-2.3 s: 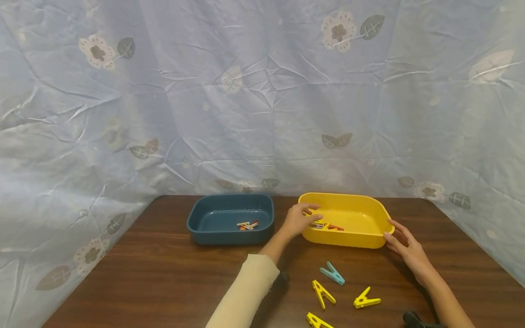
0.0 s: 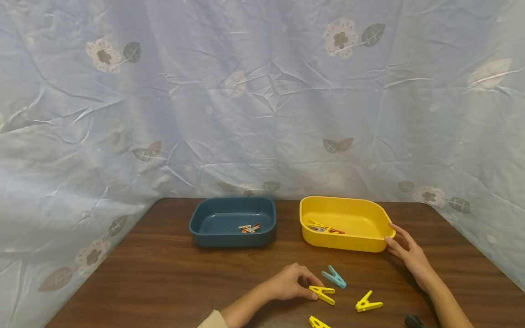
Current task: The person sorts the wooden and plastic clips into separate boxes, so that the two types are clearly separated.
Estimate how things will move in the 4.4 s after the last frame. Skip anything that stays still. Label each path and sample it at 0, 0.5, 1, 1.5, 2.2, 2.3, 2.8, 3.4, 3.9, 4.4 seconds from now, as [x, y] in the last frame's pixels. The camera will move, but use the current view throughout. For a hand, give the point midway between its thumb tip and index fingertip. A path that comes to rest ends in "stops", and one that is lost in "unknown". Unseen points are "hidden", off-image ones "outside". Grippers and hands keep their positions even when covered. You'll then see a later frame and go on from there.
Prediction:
yellow plastic clip: [322, 292] [321, 293] [322, 292] [321, 284] [319, 258] [319, 254] [321, 232] [317, 216] stops
left hand: [318, 291] [318, 292] [318, 289] [318, 282] [316, 257] [316, 253] [318, 233] [317, 217] stops

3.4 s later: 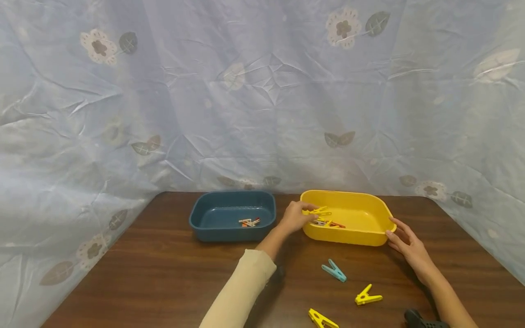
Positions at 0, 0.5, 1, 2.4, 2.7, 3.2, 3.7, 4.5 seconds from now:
left hand: [318, 212] [317, 212] [316, 212] [316, 211] [317, 212] [332, 233] [335, 262] [332, 270]

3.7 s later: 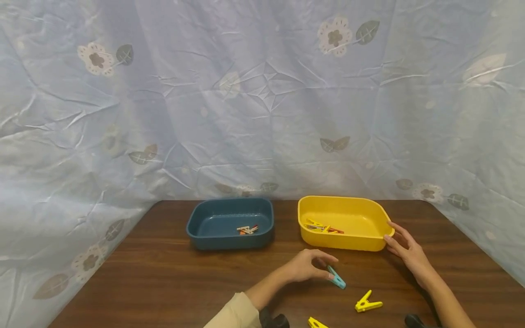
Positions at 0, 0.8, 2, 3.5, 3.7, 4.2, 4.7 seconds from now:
light blue plastic clip: [336, 278] [335, 278] [336, 260] [325, 211] [322, 211] [320, 216] [321, 216]
left hand: [334, 268] [331, 275] [332, 258] [321, 210] [319, 211] [317, 215] [317, 215]

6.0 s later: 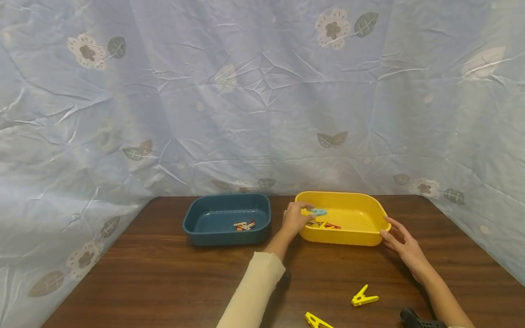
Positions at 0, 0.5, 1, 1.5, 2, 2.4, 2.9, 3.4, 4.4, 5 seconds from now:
yellow plastic clip: [317, 321] [317, 321] [317, 321] [317, 321] [317, 321] [317, 321] [319, 324] [318, 322] [320, 295] [324, 263]
left hand: [314, 211] [314, 210] [316, 209] [327, 229] [331, 295] [324, 322] [320, 324] [320, 323] [320, 293] [321, 261]

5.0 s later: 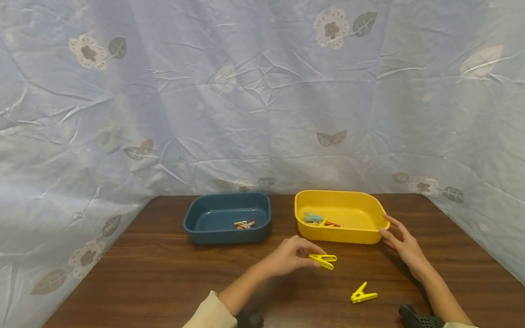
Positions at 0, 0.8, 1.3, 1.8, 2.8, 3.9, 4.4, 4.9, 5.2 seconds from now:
yellow plastic clip: [323, 261] [320, 225] [314, 213] [314, 214] [314, 221] hidden hidden hidden hidden
left hand: [320, 259] [318, 225] [314, 213] [313, 213] [312, 210] [353, 260] [359, 280] [359, 295] [357, 292]

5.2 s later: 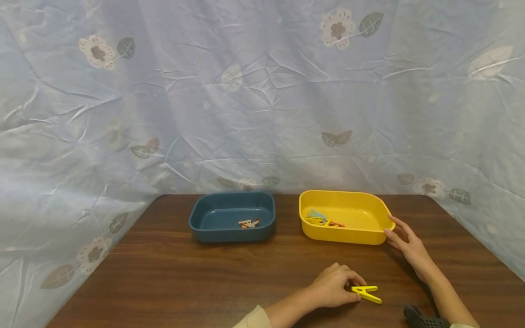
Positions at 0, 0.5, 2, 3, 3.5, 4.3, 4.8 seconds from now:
yellow plastic clip: [366, 292] [365, 294] [357, 267] [345, 243] [341, 233] [322, 212] [319, 215]
left hand: [362, 292] [362, 293] [353, 267] [341, 242] [337, 233] [320, 211] [317, 212]

